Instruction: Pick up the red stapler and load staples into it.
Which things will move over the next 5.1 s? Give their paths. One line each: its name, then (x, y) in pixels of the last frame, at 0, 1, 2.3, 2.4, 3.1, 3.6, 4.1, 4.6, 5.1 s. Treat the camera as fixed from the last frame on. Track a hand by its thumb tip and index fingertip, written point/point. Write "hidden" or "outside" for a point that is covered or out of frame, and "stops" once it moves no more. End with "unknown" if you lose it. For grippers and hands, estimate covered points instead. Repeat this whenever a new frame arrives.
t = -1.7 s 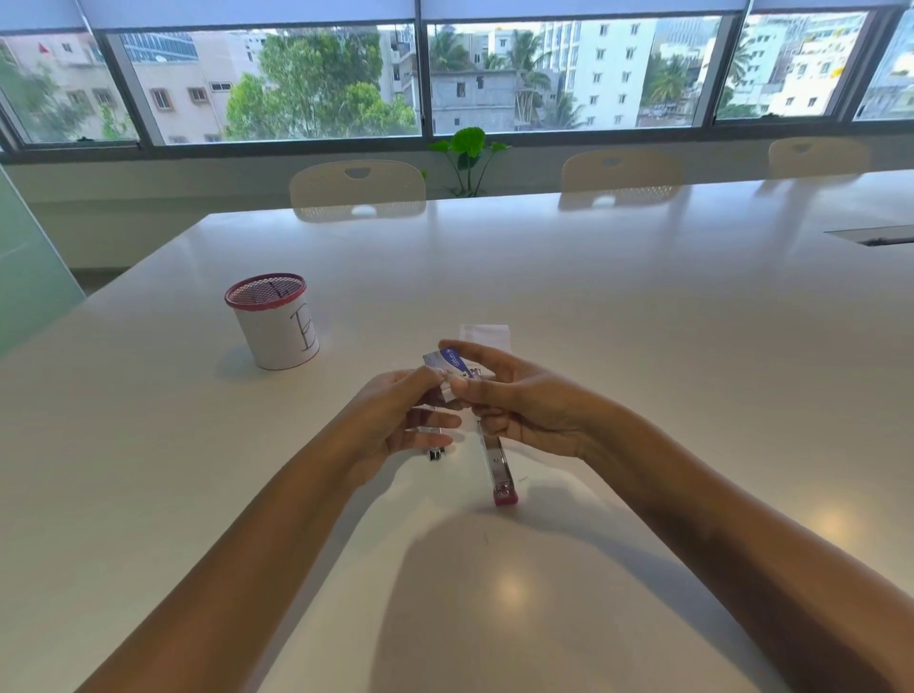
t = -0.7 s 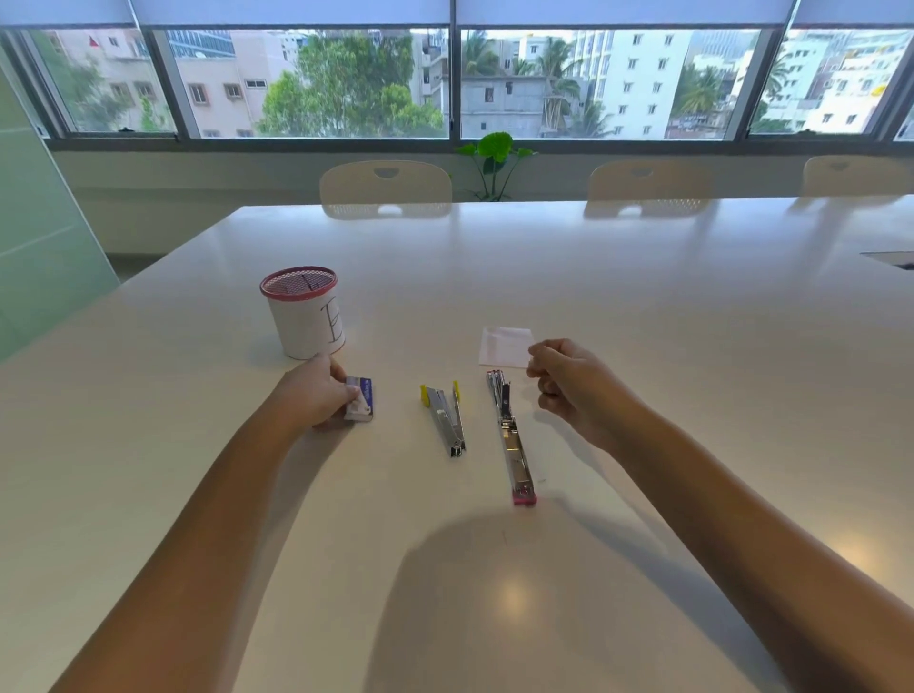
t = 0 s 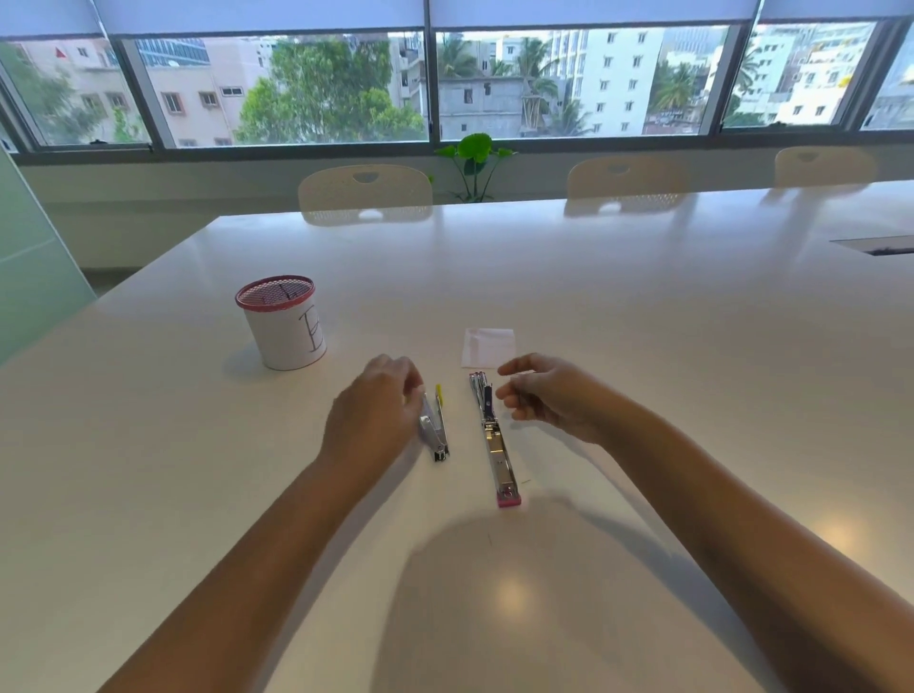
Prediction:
red and silver stapler: (494, 439) (482, 422) (450, 411) (450, 411) (453, 418) (453, 417) (452, 419) (448, 415) (446, 413)
left hand: (419, 377)/(416, 382) (481, 389)/(484, 365) (448, 391)/(463, 376) (450, 393)/(464, 387) (463, 395)/(477, 391) (461, 393)/(478, 391) (462, 397)/(478, 396) (453, 392)/(470, 388) (449, 390)/(463, 387)
right hand: (509, 379)/(497, 374) (472, 355)/(475, 375) (499, 350)/(507, 348) (491, 354)/(499, 351) (479, 373)/(477, 368) (483, 384)/(480, 381) (482, 381)/(482, 386) (491, 360)/(480, 356) (523, 367)/(469, 376)

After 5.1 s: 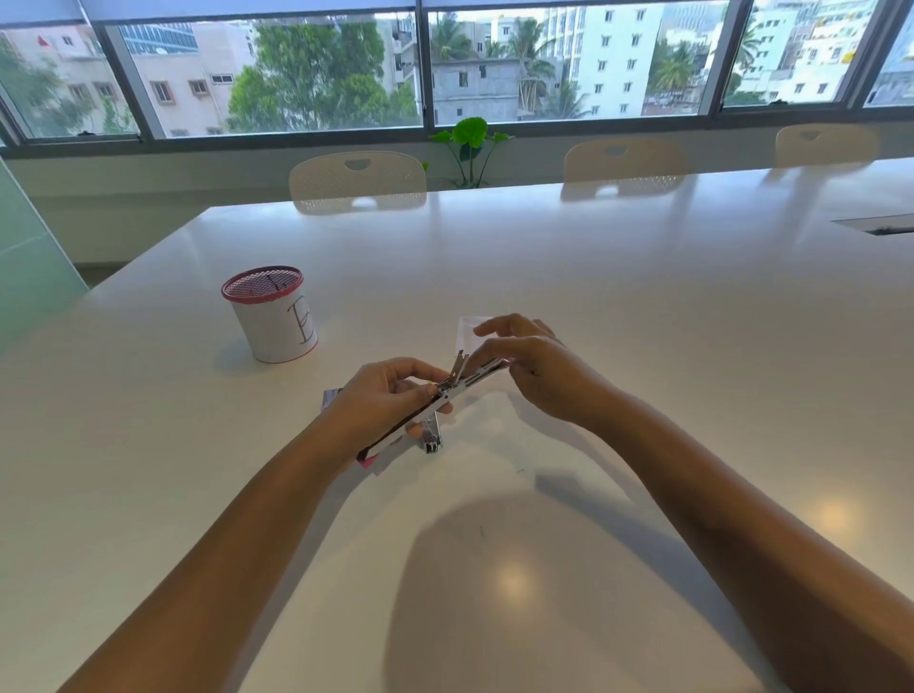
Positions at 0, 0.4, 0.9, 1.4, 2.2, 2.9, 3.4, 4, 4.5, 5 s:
red and silver stapler: (436, 404) (429, 398) (420, 401) (446, 412) (439, 421) (420, 425) (377, 417) (397, 346) (425, 359) (475, 363)
left hand: (442, 380)/(456, 377) (439, 377)/(452, 374) (437, 378)/(446, 373) (463, 388)/(479, 407) (460, 386)/(467, 401) (447, 386)/(449, 393) (441, 372)/(455, 381) (441, 366)/(479, 375) (445, 363)/(502, 402) (396, 340)/(415, 359)
right hand: (517, 355)/(462, 366) (527, 341)/(484, 324) (483, 352)/(455, 341) (462, 363)/(461, 357) (479, 342)/(469, 334) (485, 392)/(451, 365) (440, 442)/(415, 394) (440, 364)/(450, 364) (444, 360)/(457, 331) (481, 378)/(487, 320)

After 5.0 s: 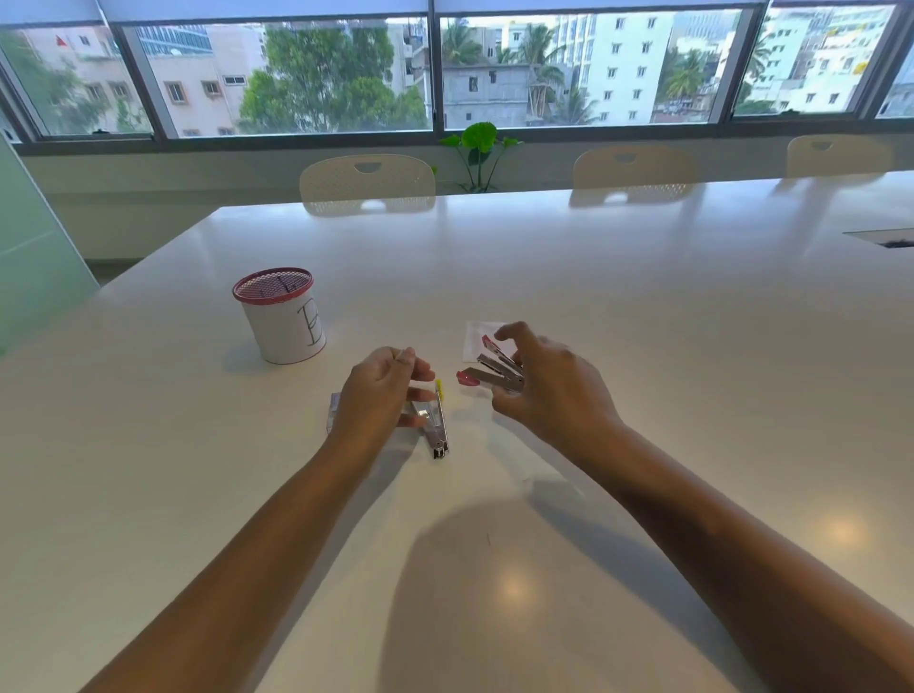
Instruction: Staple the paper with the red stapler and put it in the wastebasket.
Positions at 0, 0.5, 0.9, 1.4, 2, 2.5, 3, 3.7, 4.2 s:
red and silver stapler: (494, 372) (491, 396) (489, 417) stops
small white paper: (484, 337) (484, 337) (484, 337) (490, 349) (505, 349) (537, 333) (434, 343) (433, 345) (426, 356)
left hand: (404, 344)/(422, 362) (413, 365)/(423, 381) (412, 365)/(423, 382) (407, 358)/(417, 376) (417, 359)/(430, 389) (412, 356)/(427, 389) (422, 350)/(417, 347) (420, 367)/(425, 381) (412, 356)/(420, 354)
right hand: (488, 384)/(496, 325) (485, 409)/(500, 362) (521, 363)/(519, 337) (513, 359)/(512, 357) (499, 368)/(520, 335) (557, 340)/(551, 339) (451, 344)/(462, 352) (460, 345)/(459, 297) (445, 380)/(433, 308)

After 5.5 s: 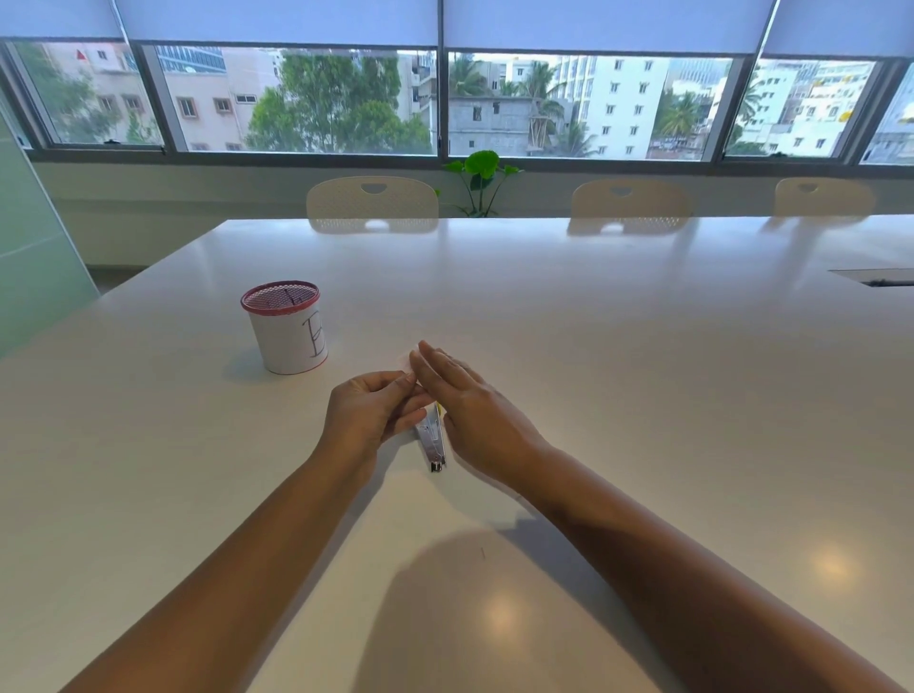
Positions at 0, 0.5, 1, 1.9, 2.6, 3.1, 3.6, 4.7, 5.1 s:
small white paper: (416, 374) (444, 381) (448, 391) (454, 389) (463, 397) (467, 399) (440, 407) (416, 412) (346, 368)
left hand: (413, 372)/(424, 371) (419, 377)/(425, 376) (424, 383)/(427, 382) (437, 387)/(438, 394) (444, 392)/(446, 400) (432, 359)/(443, 381) (415, 356)/(424, 384) (403, 340)/(410, 358) (319, 310)/(333, 328)
right hand: (451, 403)/(412, 351) (454, 360)/(450, 359) (439, 395)/(445, 397) (452, 371)/(446, 382) (457, 362)/(456, 375) (454, 361)/(462, 365) (441, 368)/(432, 380) (414, 387)/(420, 398) (412, 419)/(408, 415)

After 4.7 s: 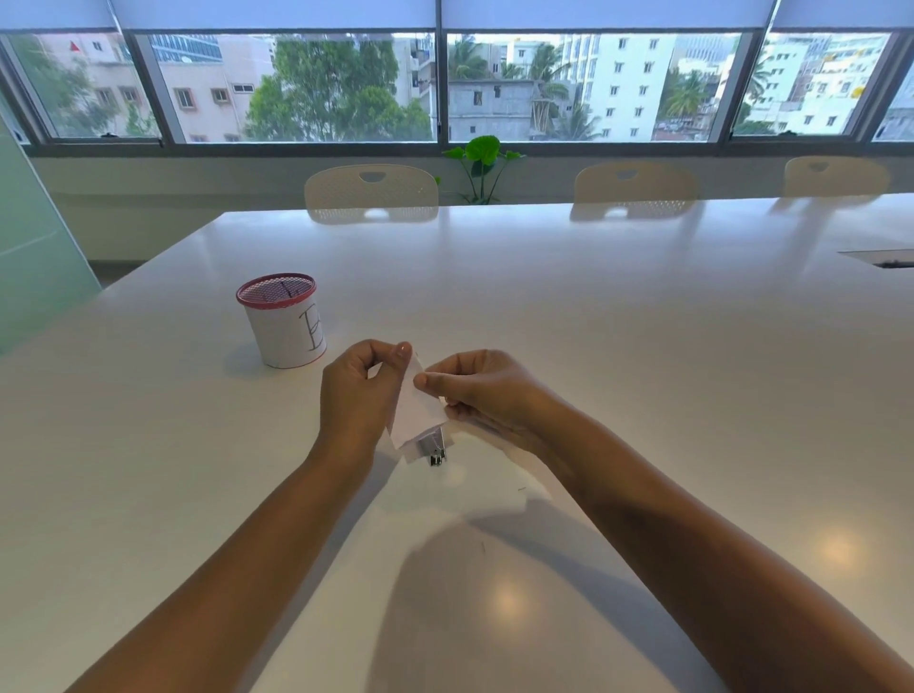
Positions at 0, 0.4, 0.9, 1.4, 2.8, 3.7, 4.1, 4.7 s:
red and silver stapler: (511, 431) (511, 431) (511, 431) hidden (468, 383) (439, 394) (438, 397) (452, 368)
small white paper: (414, 404) (342, 361) (419, 413) (394, 403) (398, 374) (413, 378) (424, 380) (427, 357)
left hand: (400, 331)/(407, 350) (313, 302)/(328, 320) (413, 345)/(417, 358) (370, 333)/(377, 343) (378, 340)/(373, 337) (403, 348)/(401, 340) (418, 357)/(422, 349) (429, 361)/(433, 347)
right hand: (412, 379)/(418, 390) (410, 411)/(406, 407) (423, 367)/(421, 387) (415, 419)/(412, 423) (459, 392)/(451, 372) (429, 407)/(445, 367) (426, 406)/(435, 398) (431, 373)/(432, 356)

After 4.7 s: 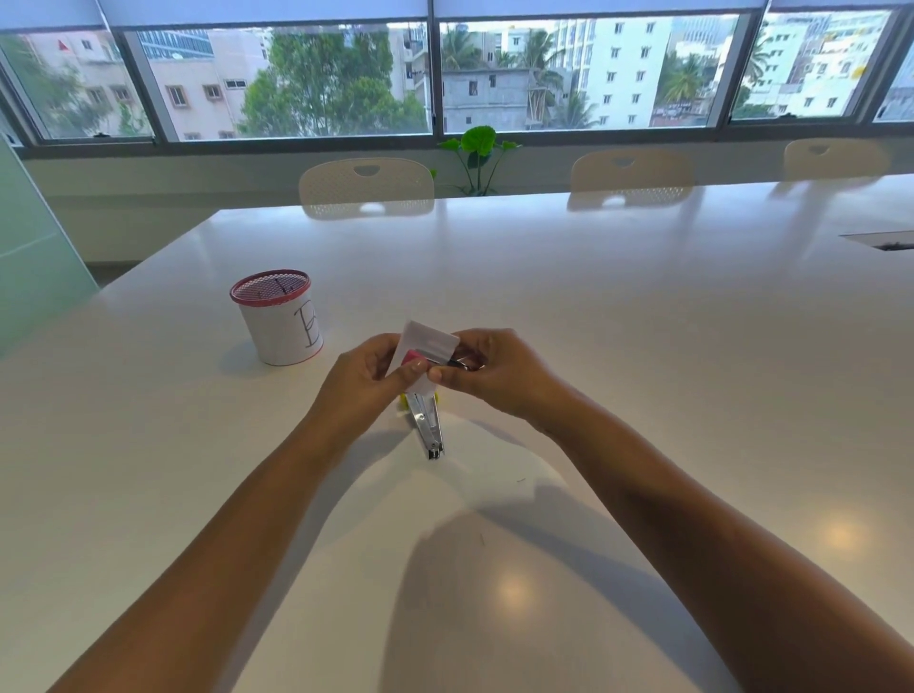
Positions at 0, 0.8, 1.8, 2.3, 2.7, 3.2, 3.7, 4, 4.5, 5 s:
red and silver stapler: (446, 363) (449, 366) (504, 412) (501, 426) stops
small white paper: (423, 351) (402, 348) (406, 368) (422, 371) (432, 360) (428, 356) (427, 360) (429, 363) (427, 367) (441, 353)
left hand: (425, 356)/(428, 342) (397, 353)/(391, 331) (389, 362)/(394, 357) (415, 370)/(429, 365) (411, 343)/(427, 354) (429, 364)/(435, 361) (430, 368)/(437, 364) (430, 373)/(437, 365) (420, 372)/(432, 372) (321, 351)/(343, 369)
right hand: (426, 368)/(428, 350) (429, 356)/(444, 329) (474, 392)/(510, 347) (440, 356)/(443, 346) (443, 337)/(455, 354) (429, 369)/(429, 352) (433, 370)/(435, 352) (435, 368)/(436, 354) (439, 372)/(437, 359) (459, 360)/(469, 341)

